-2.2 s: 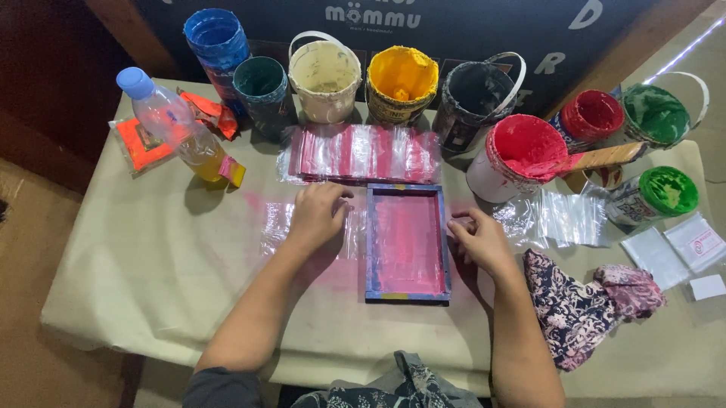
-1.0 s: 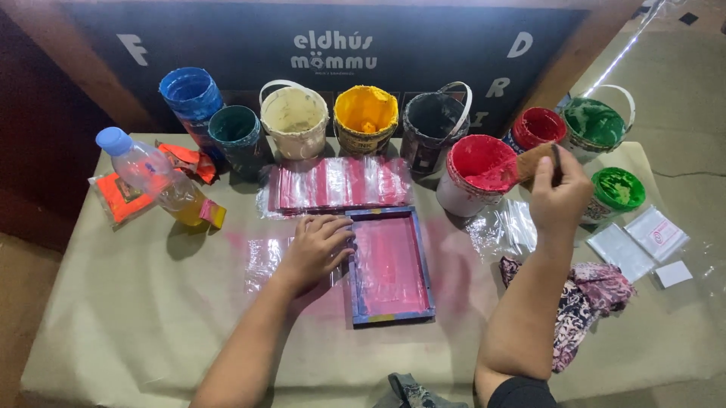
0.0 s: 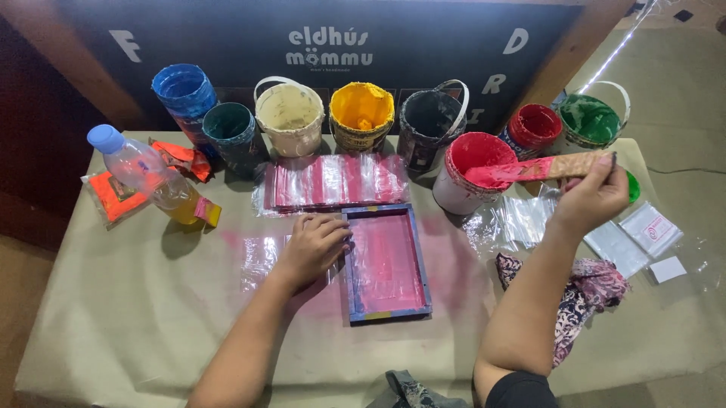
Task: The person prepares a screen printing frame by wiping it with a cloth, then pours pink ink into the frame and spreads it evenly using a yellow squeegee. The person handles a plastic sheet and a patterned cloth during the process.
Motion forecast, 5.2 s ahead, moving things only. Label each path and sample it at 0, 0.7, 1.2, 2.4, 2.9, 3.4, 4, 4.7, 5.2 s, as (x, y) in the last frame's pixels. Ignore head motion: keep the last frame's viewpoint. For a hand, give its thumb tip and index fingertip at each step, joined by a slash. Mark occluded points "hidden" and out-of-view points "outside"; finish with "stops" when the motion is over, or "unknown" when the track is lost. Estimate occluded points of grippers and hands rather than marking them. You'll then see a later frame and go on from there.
ink-coated wooden stick: (539, 169) (565, 166) (569, 164) (578, 161) (578, 162) (577, 161) (521, 166) (429, 191) (435, 194)
right hand: (609, 159)/(587, 168) (650, 183)/(635, 177) (652, 187)/(638, 184) (658, 190)/(641, 192) (658, 190)/(639, 194) (659, 190)/(641, 192) (609, 163)/(593, 163) (477, 155)/(465, 159) (474, 157)/(462, 162)

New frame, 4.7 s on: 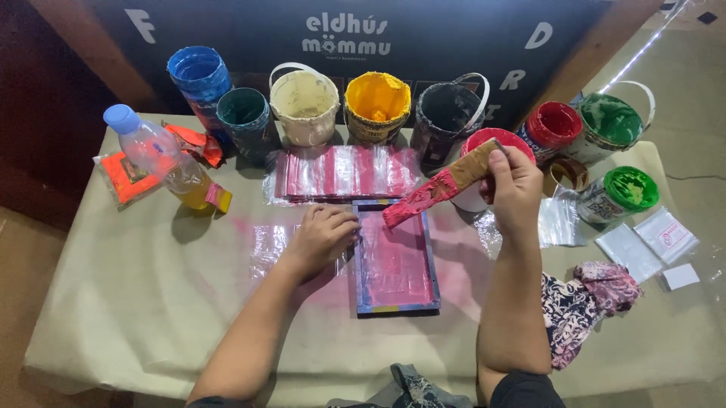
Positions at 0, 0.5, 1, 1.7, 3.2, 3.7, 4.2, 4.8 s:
ink-coated wooden stick: (444, 185) (450, 188) (434, 191) (438, 192) (480, 182) (504, 176) (512, 174) (590, 156)
left hand: (354, 237)/(358, 228) (353, 237)/(356, 228) (361, 251)/(358, 218) stops
right hand: (496, 149)/(483, 153) (493, 151)/(481, 156) (475, 157)/(462, 162) (479, 158)/(466, 164) (544, 154)/(532, 151) (592, 155)/(581, 158) (608, 156)/(596, 163) (675, 190)/(654, 186)

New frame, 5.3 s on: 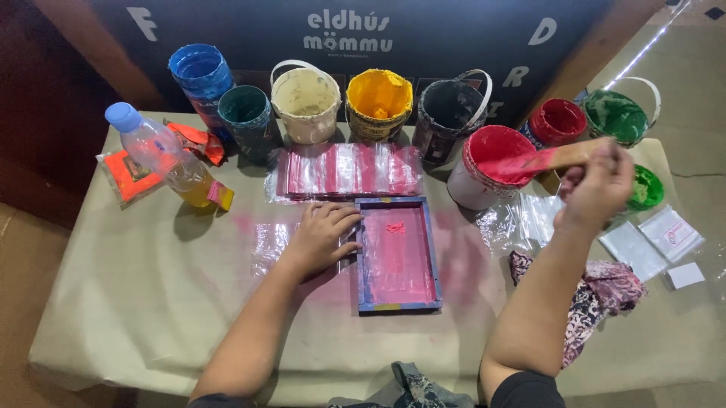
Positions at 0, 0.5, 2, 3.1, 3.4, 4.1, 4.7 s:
ink-coated wooden stick: (544, 160) (527, 167) (546, 161) stops
small yellow squeegee: (220, 196) (220, 196) (237, 194) (412, 200) (414, 205) (403, 210) (404, 207)
left hand: (360, 245)/(361, 216) (347, 224)/(349, 206) (140, 204)/(148, 189) (358, 245)/(359, 206) (362, 249)/(365, 210) (364, 247)/(360, 222) (366, 254)/(353, 225)
right hand: (602, 146)/(601, 142) (550, 157)/(551, 137) (241, 211)/(241, 159) (414, 220)/(410, 182) (417, 219)/(414, 198) (417, 217)/(396, 200) (410, 213)/(406, 211)

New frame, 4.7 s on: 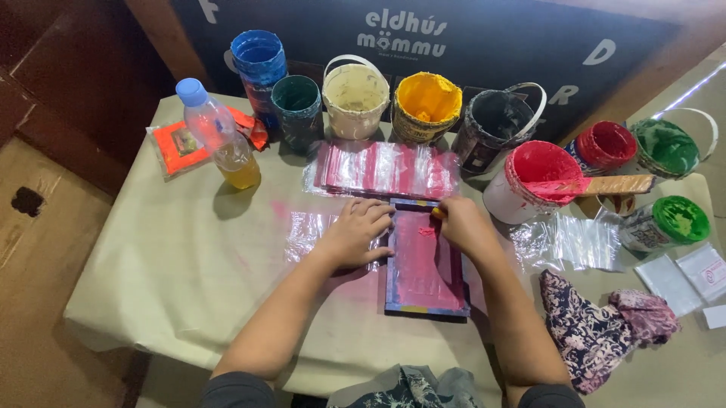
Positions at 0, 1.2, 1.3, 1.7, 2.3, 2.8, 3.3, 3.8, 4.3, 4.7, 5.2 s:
small yellow squeegee: (438, 214) (422, 242) (422, 247) (422, 270) (442, 237) (439, 233) (437, 269) (433, 283) (433, 288) (437, 231) (425, 257)
left hand: (394, 256)/(385, 226) (397, 259)/(387, 227) (398, 259)/(387, 228) (400, 259)/(387, 228) (399, 260)/(387, 229) (400, 260)/(387, 227) (399, 261)/(387, 227) (399, 231)/(393, 218) stops
right hand: (443, 221)/(439, 219) (437, 250)/(422, 241) (437, 256)/(422, 246) (437, 282)/(422, 268) (451, 245)/(438, 237) (449, 241)/(438, 229) (448, 280)/(435, 263) (453, 299)/(434, 277) (447, 299)/(434, 283) (442, 236)/(437, 232) (436, 264)/(424, 252)

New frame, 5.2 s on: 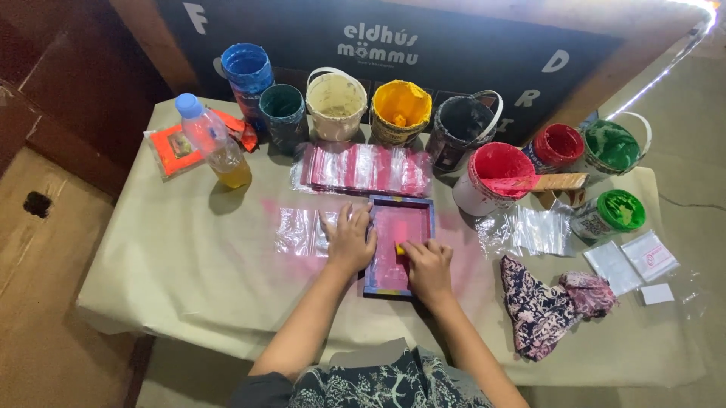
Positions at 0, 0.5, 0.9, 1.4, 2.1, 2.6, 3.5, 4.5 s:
small yellow squeegee: (400, 249) (401, 277) (419, 218) (417, 236) (403, 278) (405, 220) (403, 254) (393, 270)
right hand: (411, 256)/(400, 245) (414, 284)/(401, 271) (424, 220)/(420, 217) (428, 240)/(418, 231) (415, 284)/(405, 275) (413, 224)/(405, 217) (406, 258)/(402, 254) (404, 278)/(393, 266)

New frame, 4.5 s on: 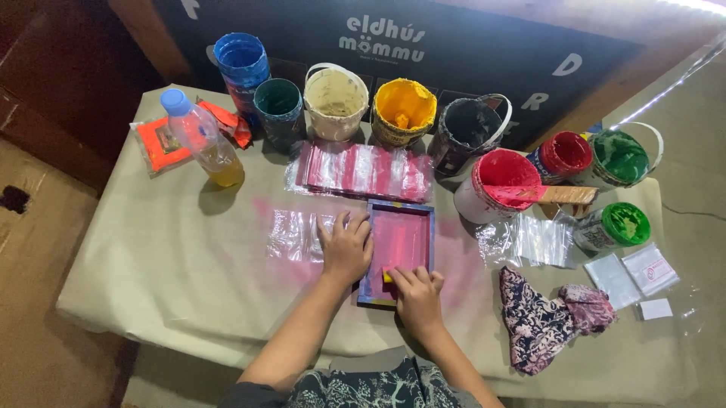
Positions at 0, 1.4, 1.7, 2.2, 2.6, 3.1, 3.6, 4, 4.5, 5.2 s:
small yellow squeegee: (388, 277) (403, 272) (417, 216) (411, 258) (408, 288) (396, 239) (394, 285) (416, 220) (404, 262) (406, 224)
right hand: (400, 285)/(388, 272) (406, 278)/(401, 274) (426, 220)/(420, 214) (424, 265)/(412, 255) (418, 293)/(406, 286) (402, 245)/(395, 236) (400, 290)/(395, 283) (419, 223)/(417, 219) (415, 268)/(404, 258) (410, 226)/(405, 221)

